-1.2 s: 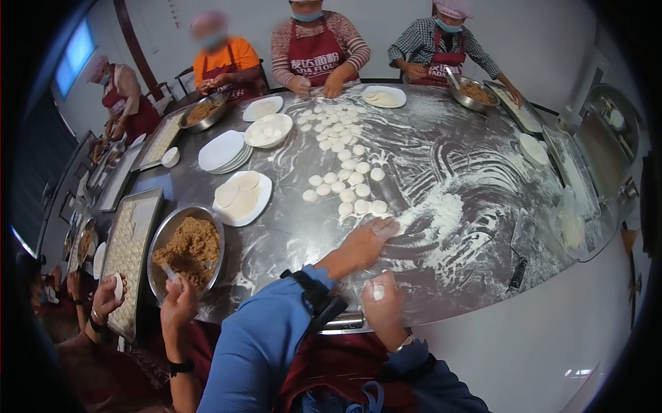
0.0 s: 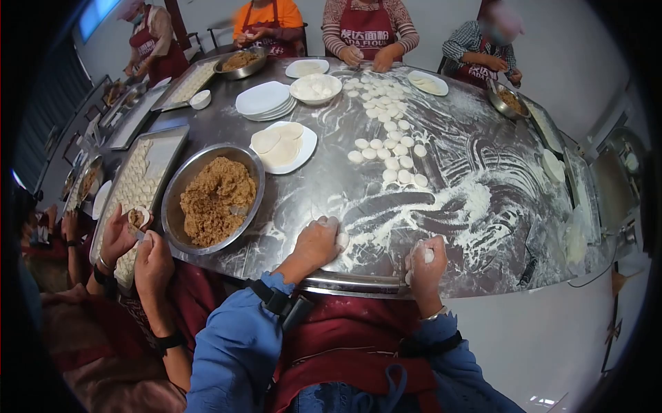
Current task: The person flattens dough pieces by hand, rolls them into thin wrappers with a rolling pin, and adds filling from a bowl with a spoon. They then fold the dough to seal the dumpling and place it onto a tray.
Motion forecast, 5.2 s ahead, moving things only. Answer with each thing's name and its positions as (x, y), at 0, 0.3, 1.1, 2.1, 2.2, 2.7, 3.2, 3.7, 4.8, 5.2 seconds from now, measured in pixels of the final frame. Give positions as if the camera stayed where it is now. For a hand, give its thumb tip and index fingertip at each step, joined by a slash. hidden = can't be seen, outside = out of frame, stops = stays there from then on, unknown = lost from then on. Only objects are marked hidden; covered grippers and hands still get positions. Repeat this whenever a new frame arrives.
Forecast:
metal rolling pin with handle: (352, 284) (348, 283) (349, 267) (353, 282) (350, 281) (347, 263) (345, 261) (352, 270) (350, 273) (347, 277)
white dough piece: (340, 240) (311, 258) hidden (379, 267) (382, 268) (378, 273) (379, 269) (386, 257) (383, 263) (379, 263)
left hand: (338, 240)/(332, 230) (314, 258)/(310, 248) (385, 253)/(386, 252) (376, 257)/(376, 253) (375, 261)/(376, 259) (380, 246)/(380, 247) (382, 245)/(384, 245) (380, 248)/(383, 245) (372, 254)/(376, 252) (375, 254)/(377, 251)
right hand: (415, 246)/(420, 249) (415, 248)/(419, 251) (411, 217)/(416, 221) (416, 241)/(419, 245) (414, 240)/(420, 246) (405, 208)/(412, 210) (406, 206)/(412, 209) (411, 225)/(417, 230) (414, 228)/(419, 233) (414, 239)/(419, 242)

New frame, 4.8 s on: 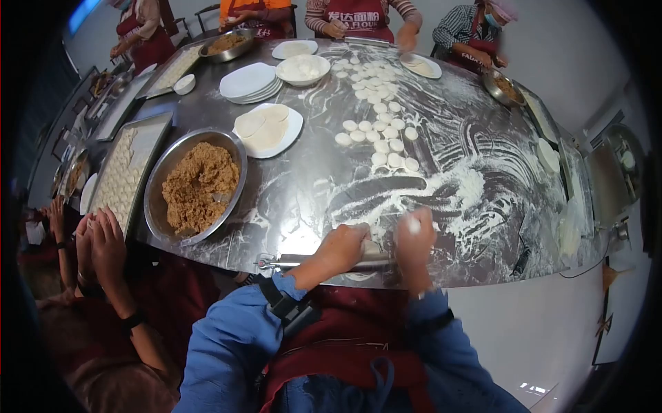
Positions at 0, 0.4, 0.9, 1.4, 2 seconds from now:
metal rolling pin with handle: (337, 262) (335, 266) (337, 271) (354, 268) (348, 268)
white dough piece: (371, 251) (368, 251) (314, 184) (270, 128) (270, 128)
white dough piece: (379, 159) (379, 159) (379, 159) (385, 157) (360, 240)
left hand: (360, 242)/(364, 239) (363, 242)/(365, 238) (295, 168)/(298, 165) (380, 173)/(388, 159) (356, 240)/(352, 233)
right hand: (404, 215)/(410, 220) (405, 227)/(410, 230) (406, 237)/(411, 237) (401, 233)/(410, 232) (405, 230)/(411, 233)

